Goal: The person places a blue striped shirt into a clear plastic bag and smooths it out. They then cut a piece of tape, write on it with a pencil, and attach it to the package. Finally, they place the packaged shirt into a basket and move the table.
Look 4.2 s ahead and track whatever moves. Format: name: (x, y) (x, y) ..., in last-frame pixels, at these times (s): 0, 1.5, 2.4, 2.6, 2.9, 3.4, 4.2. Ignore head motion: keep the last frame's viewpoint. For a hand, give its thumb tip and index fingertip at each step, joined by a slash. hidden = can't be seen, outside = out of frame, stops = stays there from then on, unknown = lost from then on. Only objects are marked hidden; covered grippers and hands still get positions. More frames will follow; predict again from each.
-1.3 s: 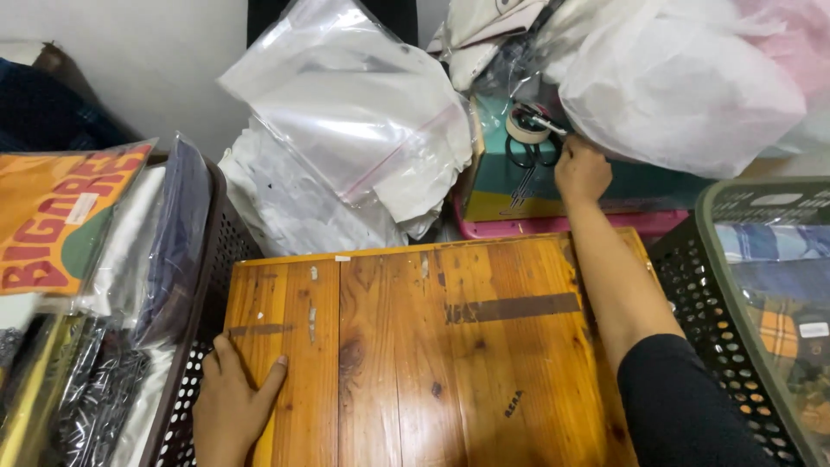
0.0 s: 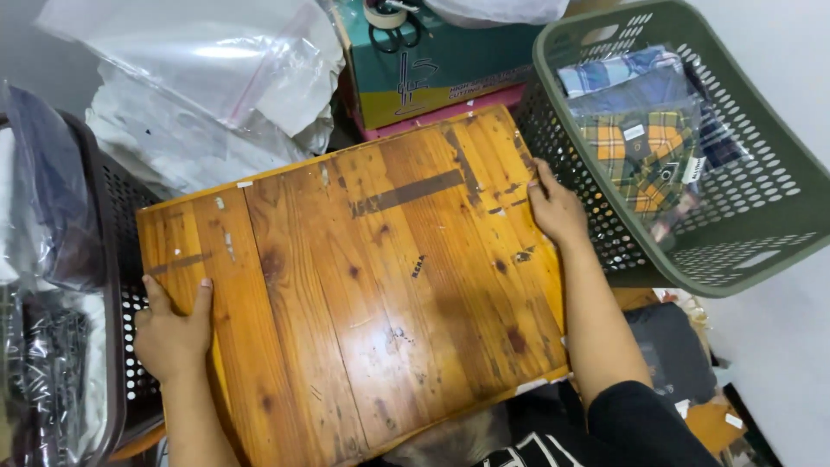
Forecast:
wooden table: (357, 292) (364, 298) (378, 287) stops
bagged green and orange plaid shirt: (638, 158) (638, 158) (638, 158) (661, 151) (681, 166) (615, 83) (408, 250)
left hand: (204, 284)/(144, 279) (212, 285)/(152, 277) (203, 282)/(144, 277) (198, 282)/(142, 277) (199, 284)/(143, 277) (197, 288)/(143, 280) (336, 349)/(325, 324)
right hand: (532, 181)/(534, 159) (544, 198)/(548, 193) (584, 125)/(588, 92) (599, 126)/(591, 113) (647, 142)/(699, 114) (625, 102)/(646, 23) (484, 290)/(494, 270)

